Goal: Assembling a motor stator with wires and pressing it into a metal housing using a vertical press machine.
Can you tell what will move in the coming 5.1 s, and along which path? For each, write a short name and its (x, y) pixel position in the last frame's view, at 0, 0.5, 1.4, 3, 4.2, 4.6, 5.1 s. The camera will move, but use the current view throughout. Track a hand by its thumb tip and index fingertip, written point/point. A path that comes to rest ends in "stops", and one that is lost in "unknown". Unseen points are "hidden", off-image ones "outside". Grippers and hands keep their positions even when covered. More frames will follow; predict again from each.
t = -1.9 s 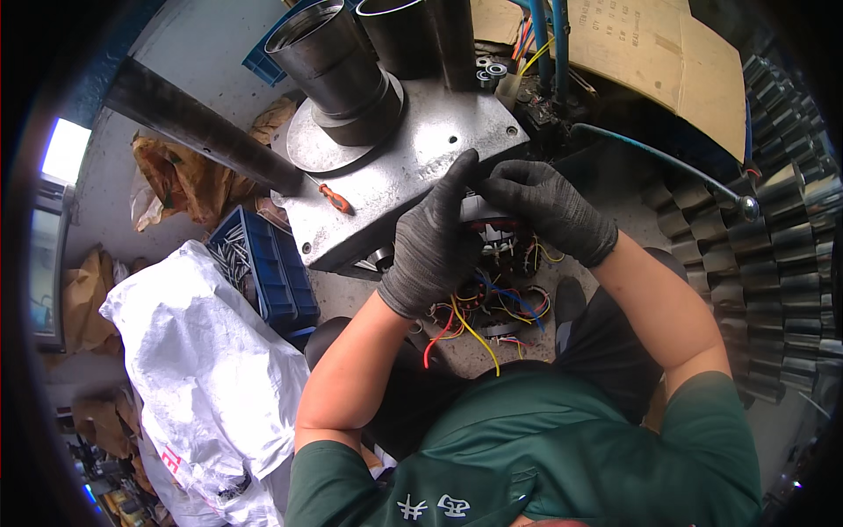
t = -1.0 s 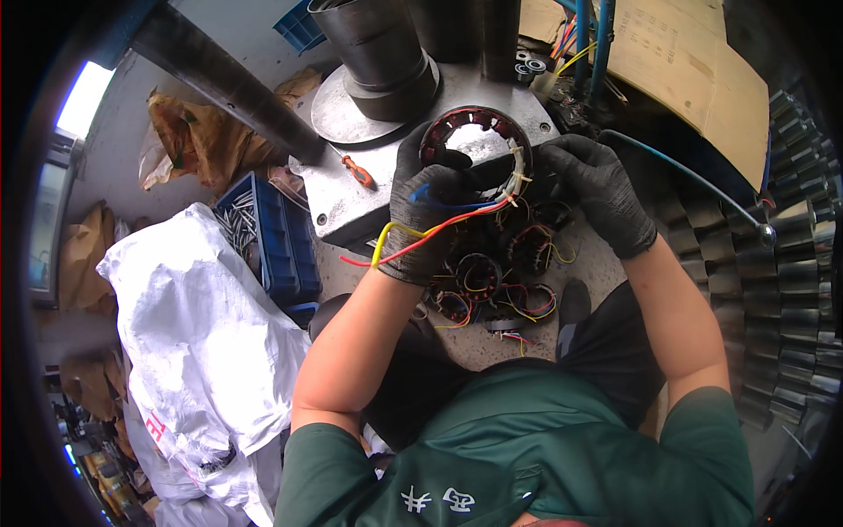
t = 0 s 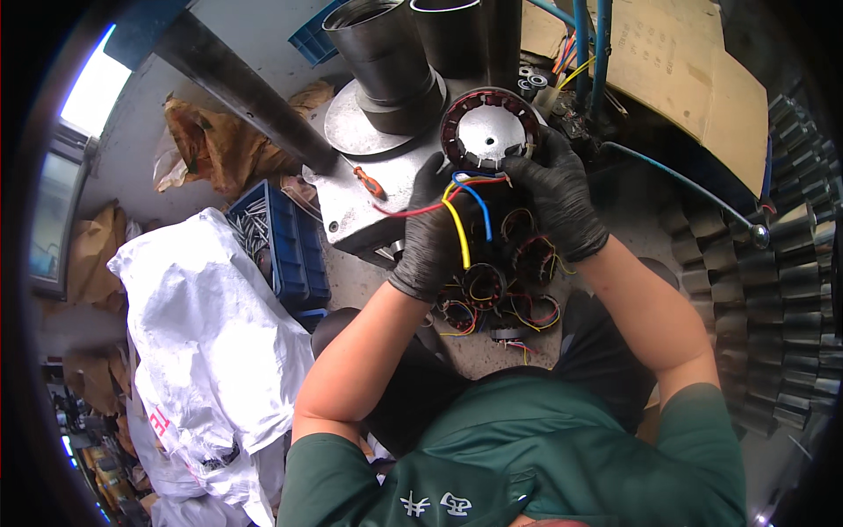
motor stator with colored wires: (490, 134) (344, 134) (427, 144) (477, 160) (432, 147) (450, 148) (462, 146)
orange-handled screwdriver: (364, 178) (415, 161) (529, 135) (525, 167) (543, 181) (521, 169) (487, 184)
left hand: (469, 190)/(464, 166) (301, 168)/(328, 162) (384, 168)/(406, 167) (438, 170)/(486, 170) (416, 148)/(403, 127) (452, 175)/(421, 117) (462, 189)/(431, 112)
right hand: (502, 160)/(511, 137) (417, 170)/(405, 149) (502, 152)/(503, 134) (482, 194)/(506, 146) (525, 198)/(523, 184) (512, 174)/(515, 163) (488, 198)/(488, 174)

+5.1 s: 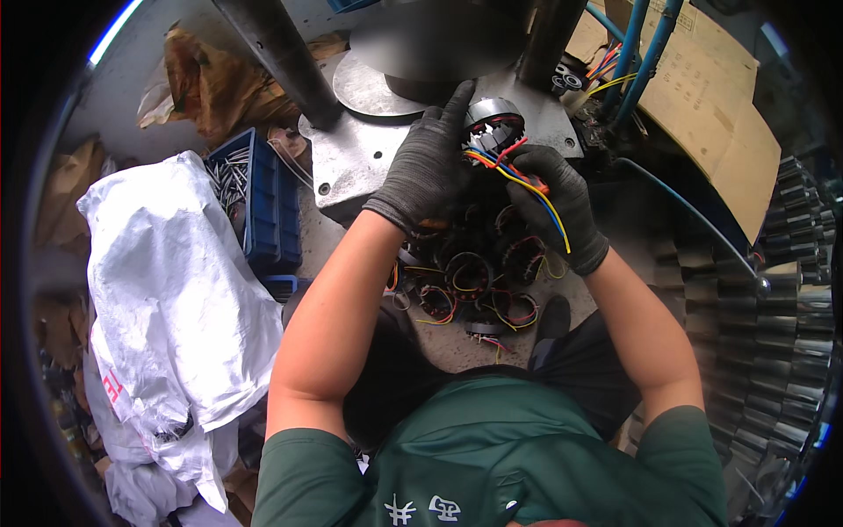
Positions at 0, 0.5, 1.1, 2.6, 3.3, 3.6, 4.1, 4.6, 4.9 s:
motor stator with colored wires: (491, 129) (474, 130) (469, 115) (494, 132) (504, 139) (454, 131) (418, 178) (429, 189) (430, 192)
orange-handled screwdriver: (516, 175) (524, 180) (518, 187) (522, 175) (544, 189) (556, 196) (589, 244) (559, 262) (559, 267)
left hand: (480, 174)/(467, 87) (471, 160)/(444, 89) (452, 133)/(446, 100) (471, 158)/(463, 112) (484, 169)/(471, 121) (435, 140)/(429, 112) (438, 154)/(481, 129) (451, 165)/(492, 145) (455, 165)/(495, 147)
right hand: (510, 190)/(516, 165) (518, 196)/(522, 169) (515, 201)/(518, 178) (511, 178)/(513, 166) (490, 195)/(491, 167) (553, 212)/(564, 188) (597, 265)/(608, 237) (560, 288)/(579, 261) (552, 290)/(573, 261)

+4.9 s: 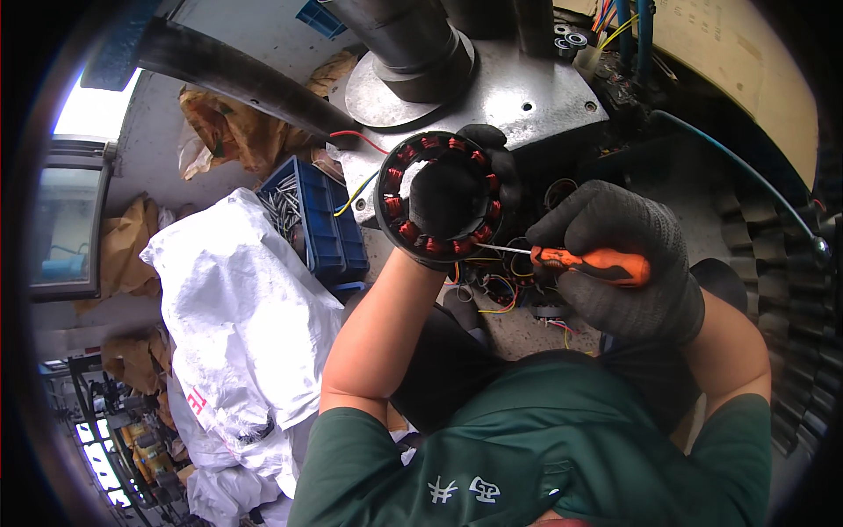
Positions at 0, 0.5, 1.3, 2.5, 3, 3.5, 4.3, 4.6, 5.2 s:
motor stator with colored wires: (439, 196) (434, 188) (503, 162) (529, 144) (513, 145) (525, 133) (513, 175) (497, 160) (504, 171)
orange-handled screwdriver: (562, 258) (574, 253) (601, 192) (617, 133) (606, 144) (594, 146) (657, 146) (638, 175) (624, 204)
left hand: (455, 165)/(495, 135) (436, 145)/(480, 127) (485, 153)/(504, 138) (488, 169)/(492, 123) (490, 145)/(473, 119) (509, 167)/(469, 107) (496, 181)/(503, 150) (478, 172)/(476, 131) (488, 177)/(485, 140)
right hand: (561, 282)/(573, 251) (576, 300)/(583, 286) (561, 207)/(561, 160) (583, 142)/(571, 128) (566, 152)/(556, 131) (560, 168)/(550, 116) (647, 112)/(637, 93) (667, 151)/(650, 139) (616, 182)/(609, 178)

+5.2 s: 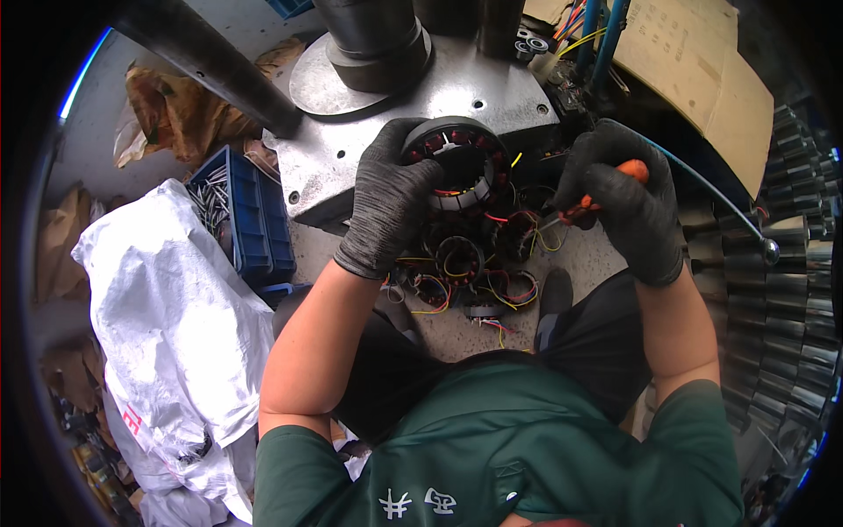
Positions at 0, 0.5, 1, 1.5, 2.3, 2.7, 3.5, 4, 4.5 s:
motor stator with colored wires: (453, 166) (447, 161) (461, 164) (442, 152) (447, 160) (439, 160) (448, 165) (455, 169) (460, 173)
orange-handled screwdriver: (586, 203) (578, 189) (560, 192) (548, 197) (555, 199) (558, 179) (575, 158) (587, 164) (604, 116)
left hand: (437, 171)/(436, 133) (442, 160)/(431, 128) (456, 166)/(445, 125) (422, 158)/(422, 110) (449, 161)/(431, 118) (421, 157)/(423, 114) (421, 156)/(427, 158) (431, 165)/(440, 167) (438, 176)/(449, 165)
right hand: (580, 181)/(572, 177) (581, 177)/(579, 170) (537, 190)/(542, 182) (545, 190)/(545, 182) (557, 175)/(553, 169) (551, 168)/(554, 157) (592, 153)/(589, 128) (618, 154)/(605, 133) (618, 136)/(624, 112)

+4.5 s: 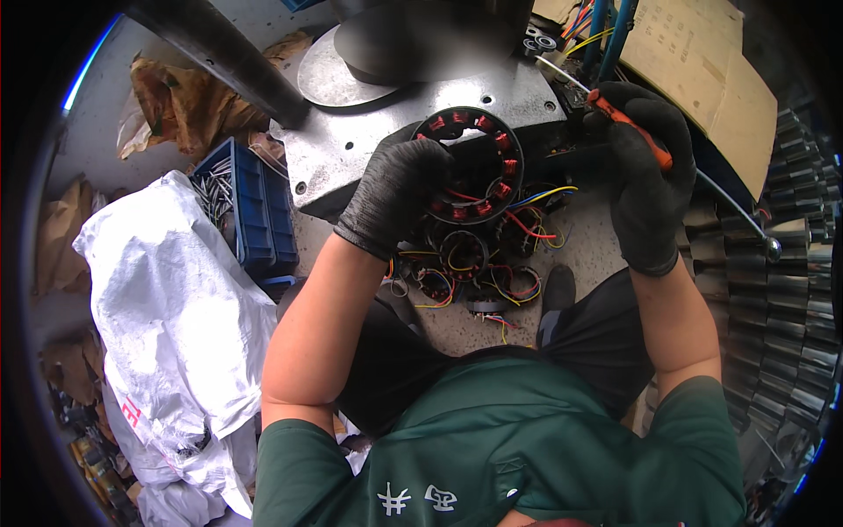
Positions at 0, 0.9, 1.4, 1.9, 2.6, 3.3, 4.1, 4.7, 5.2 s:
motor stator with colored wires: (466, 166) (458, 158) (451, 148) (451, 149) (465, 148) (446, 142) (461, 146) (455, 143) (463, 146)
orange-handled screwdriver: (611, 112) (567, 190) (582, 205) (563, 194) (567, 194) (589, 201) (581, 187) (608, 158) (552, 170)
left hand: (445, 169)/(455, 159) (447, 150)/(446, 122) (434, 138)/(440, 120) (427, 143)/(433, 116) (432, 146)/(445, 131) (419, 131)/(423, 123) (432, 138)/(437, 110) (433, 135)/(435, 102) (439, 129)/(455, 128)
right hand: (625, 131)/(630, 108) (554, 213)/(567, 203) (587, 215)/(600, 205) (562, 204)/(565, 188) (574, 226)/(579, 205) (599, 228)/(607, 204) (588, 222)/(597, 200) (615, 185)/(627, 163) (524, 189)/(523, 128)

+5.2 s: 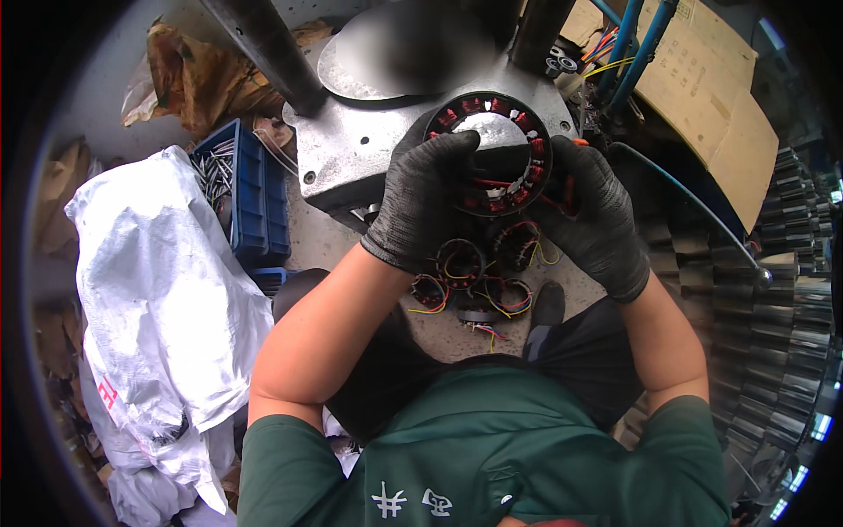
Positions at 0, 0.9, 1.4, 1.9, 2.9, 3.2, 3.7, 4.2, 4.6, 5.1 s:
motor stator with colored wires: (487, 154) (522, 140) (513, 143) (466, 107) (480, 113) (482, 116) (485, 115) (481, 122) (483, 123) (473, 119)
orange-handled screwdriver: (570, 188) (591, 146) (589, 141) (630, 158) (561, 193) (579, 188) (594, 270) (583, 202) (576, 204) (542, 223)
left hand: (468, 134)/(480, 136) (515, 168)/(505, 105) (497, 166)/(483, 128) (459, 137)/(443, 100) (473, 147)/(449, 98) (473, 152)/(454, 101) (470, 149)/(451, 97) (469, 149)/(455, 105) (471, 149)/(458, 108) (463, 144)/(449, 105)
right hand: (540, 203)/(549, 145) (568, 181)/(575, 112) (556, 172)/(572, 119) (613, 177)/(645, 131) (548, 210)/(557, 177) (574, 212)/(574, 173) (584, 287)/(595, 258) (582, 222)/(585, 186) (569, 219)/(574, 187) (538, 236)/(533, 218)

